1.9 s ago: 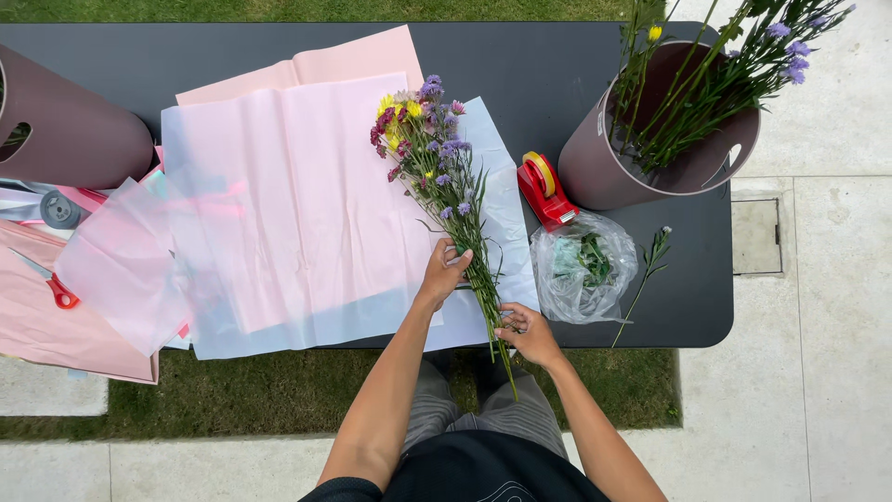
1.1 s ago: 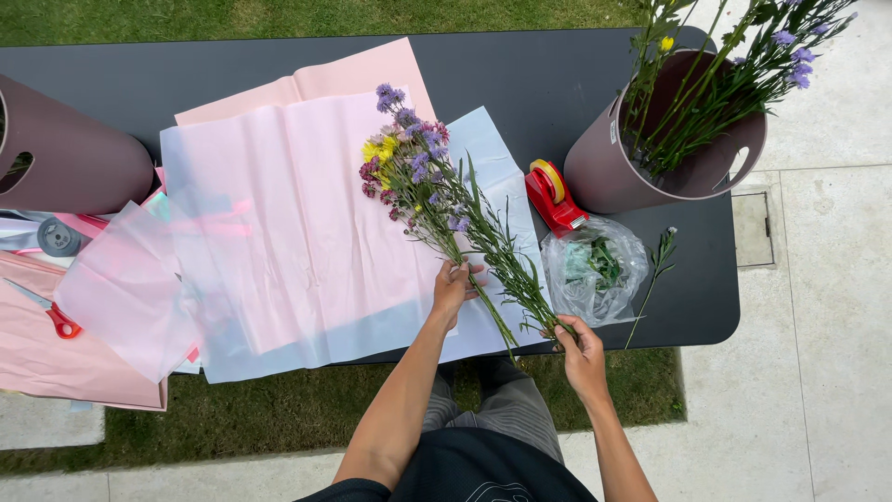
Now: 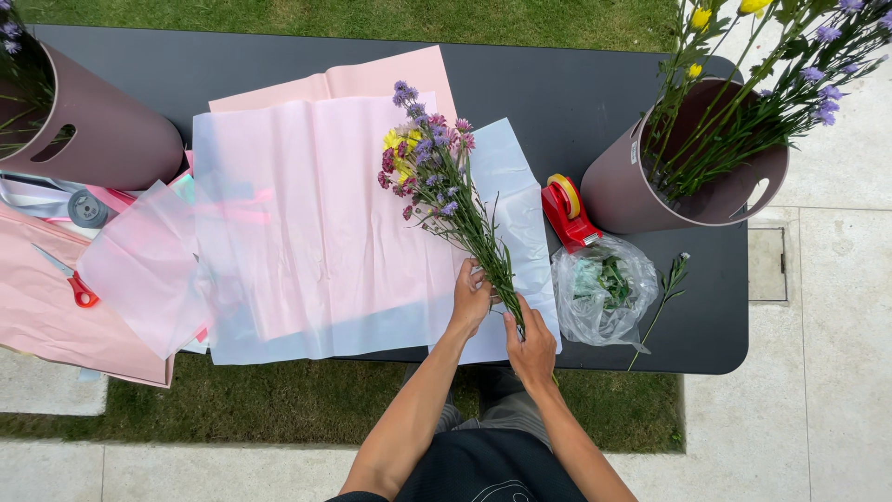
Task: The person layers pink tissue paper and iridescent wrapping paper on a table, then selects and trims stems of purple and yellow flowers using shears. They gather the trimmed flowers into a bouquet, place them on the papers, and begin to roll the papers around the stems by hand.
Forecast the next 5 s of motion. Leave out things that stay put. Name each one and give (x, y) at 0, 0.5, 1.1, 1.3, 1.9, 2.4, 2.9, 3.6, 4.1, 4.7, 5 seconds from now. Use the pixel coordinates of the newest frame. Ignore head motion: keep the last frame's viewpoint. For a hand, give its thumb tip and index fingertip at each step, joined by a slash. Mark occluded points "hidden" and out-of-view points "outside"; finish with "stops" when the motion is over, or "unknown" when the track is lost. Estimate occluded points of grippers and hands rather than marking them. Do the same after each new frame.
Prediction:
mixed flower bouquet: (453, 206) (497, 166) (511, 167) (514, 171) (463, 191) (337, 191) (338, 181) (336, 190) (342, 198) (336, 195) (327, 184)
left hand: (488, 282)/(485, 264) (537, 261)/(515, 238) (540, 271)/(529, 237) (538, 279)/(528, 252) (495, 302)/(476, 274) (370, 271)/(365, 258) (348, 250)/(346, 243) (349, 261)/(346, 254) (355, 262)/(349, 256) (349, 261)/(343, 254) (341, 252)/(335, 244)
right hand: (510, 312)/(517, 294) (551, 301)/(551, 320) (532, 307)/(530, 277) (528, 308)/(525, 292) (488, 325)/(486, 330) (362, 309)/(355, 299) (345, 285)/(343, 279) (343, 294)/(342, 302) (347, 297)/(349, 293) (343, 295)/(347, 289) (338, 287)/(342, 280)

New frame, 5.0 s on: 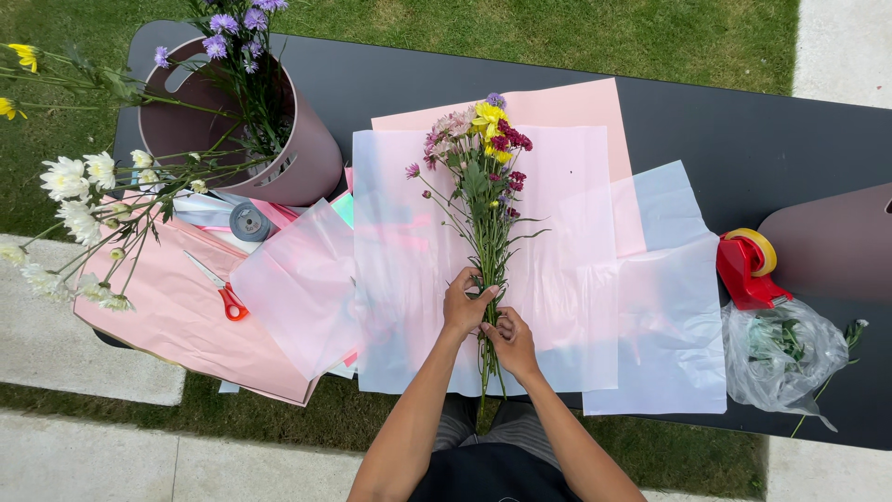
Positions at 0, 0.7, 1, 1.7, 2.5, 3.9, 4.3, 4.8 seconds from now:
mixed flower bouquet: (485, 216) (487, 221) (485, 222) (485, 222) (487, 222) (439, 210) stops
left hand: (495, 288)/(486, 278) (497, 292)/(475, 273) (480, 330)/(448, 294) (455, 409)/(448, 408) (489, 306)/(479, 297) (491, 270)/(483, 259) (494, 269)/(489, 262) (489, 272)/(466, 268)
right hand: (486, 324)/(489, 315) (483, 330)/(496, 318) (518, 383)/(527, 380) (558, 409)/(581, 426) (479, 334)/(487, 333) (506, 304)/(506, 307) (508, 305)/(506, 309) (583, 273)/(597, 266)

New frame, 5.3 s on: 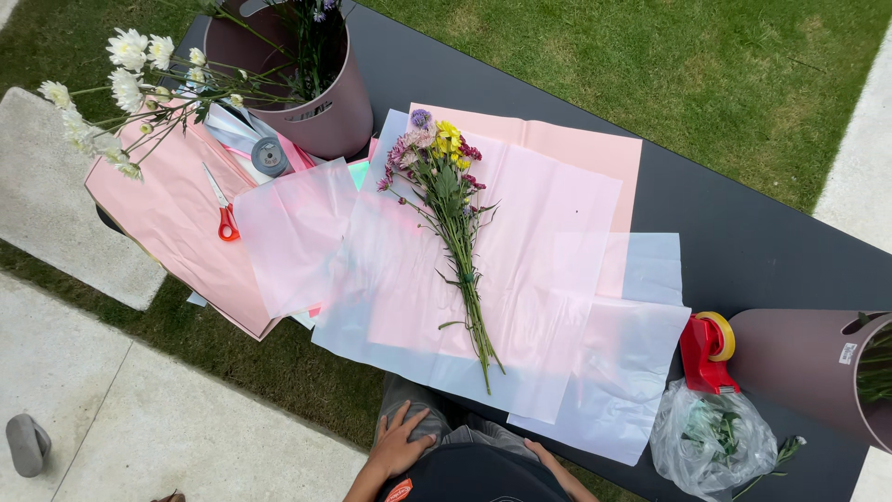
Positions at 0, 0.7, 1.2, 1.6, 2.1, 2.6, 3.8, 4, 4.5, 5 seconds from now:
large iridescent wrapping sheet: (470, 264) (476, 266) (469, 261) (461, 259) (459, 256) (456, 254) (438, 254) (437, 255) (432, 250) (427, 247)
left hand: (434, 433)/(428, 409) (481, 311)/(476, 293) (525, 311)/(531, 294) (545, 291)/(540, 281) (525, 276)/(528, 278) (542, 268)/(532, 276) (492, 275)/(488, 275) (490, 275)/(482, 270) (494, 281)/(485, 273) (477, 278)/(458, 268)
right hand: (542, 466)/(523, 434) (586, 280)/(602, 281) (574, 336)/(581, 330) (529, 323)/(538, 311) (522, 307)/(552, 300) (522, 313)/(542, 295) (482, 310)/(498, 294) (496, 305)/(516, 290) (476, 309)/(484, 300) (469, 306)/(470, 290)

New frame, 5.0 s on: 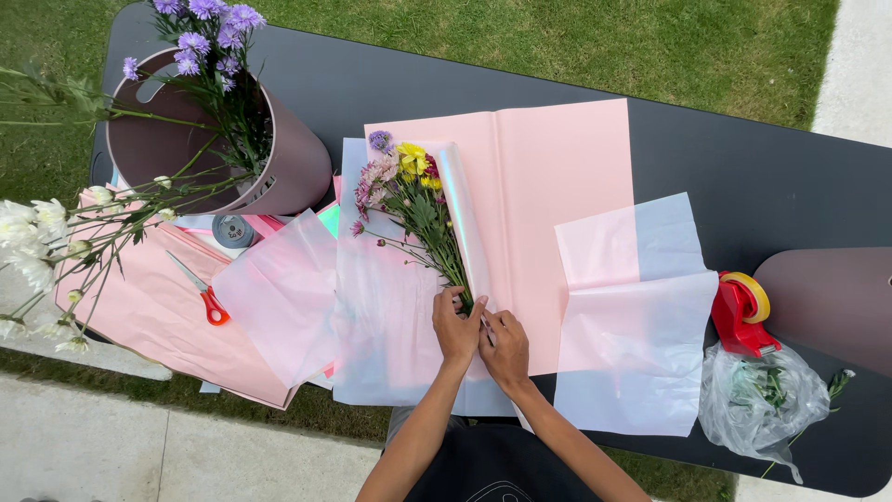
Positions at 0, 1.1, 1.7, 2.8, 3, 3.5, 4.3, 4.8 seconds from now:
large iridescent wrapping sheet: (425, 276) (422, 280) (428, 278) (415, 282) (413, 284) (432, 283) (444, 284) (428, 285)
left hand: (486, 298)/(463, 291) (474, 300)/(469, 298) (485, 298)/(473, 295) (392, 313)/(361, 311) (370, 329)/(339, 326) (415, 328)/(407, 334) (443, 312)/(442, 312) (397, 322)/(390, 309)
right hand: (484, 327)/(480, 310) (501, 352)/(490, 337) (519, 373)/(514, 349) (478, 323)/(472, 299) stops

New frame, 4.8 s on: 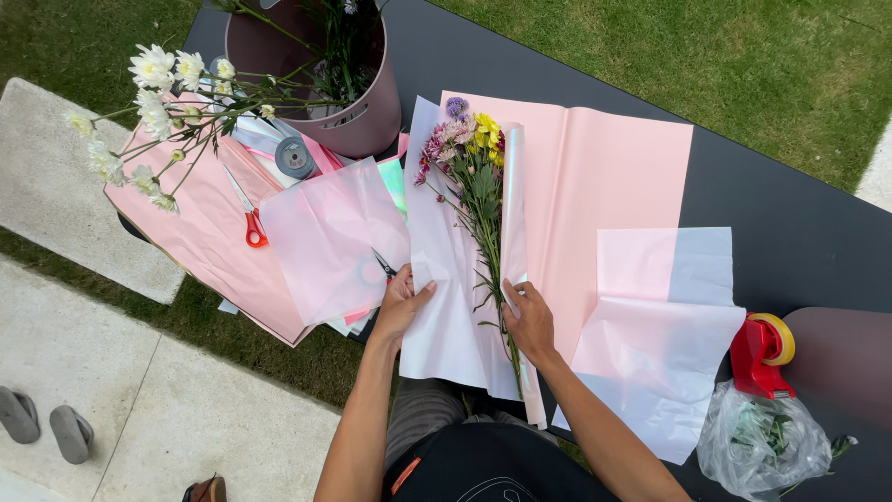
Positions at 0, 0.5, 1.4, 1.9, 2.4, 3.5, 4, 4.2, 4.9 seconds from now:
left hand: (436, 281)/(430, 268) (464, 295)/(469, 283) (424, 289)/(404, 280) (465, 360)/(459, 334) (448, 288)/(403, 283) (374, 286)/(374, 275) (441, 305)/(439, 284) (439, 287)/(423, 284) (457, 273)/(411, 270)

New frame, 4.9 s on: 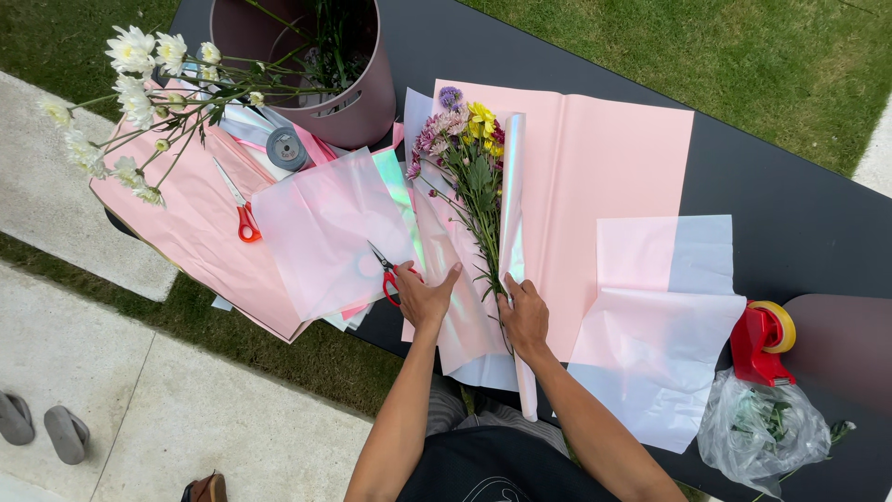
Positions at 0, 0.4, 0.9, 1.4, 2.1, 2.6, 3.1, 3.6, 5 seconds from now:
mixed flower bouquet: (477, 194) (477, 194) (477, 194) (477, 194) (477, 194) (477, 194) (486, 200) (492, 205) (487, 208)
large iridescent wrapping sheet: (471, 250) (466, 249) (483, 254) (481, 256) (473, 251) (457, 251) (460, 245) (485, 249) (490, 250)
left hand: (460, 268)/(413, 265) (418, 253)/(410, 251) (490, 269)/(480, 262) (465, 250)/(428, 269) (434, 247)/(407, 254) (408, 276)/(412, 258) (495, 291)/(505, 286) (525, 295)/(528, 289) (547, 269)/(544, 266)
right hand: (503, 296)/(507, 274) (502, 297)/(507, 276) (506, 297)/(507, 276) (502, 300)/(506, 280) (507, 301)/(515, 280) (493, 305)/(496, 283) (524, 308)/(528, 293) (582, 311)/(603, 298) (549, 339)/(554, 307)

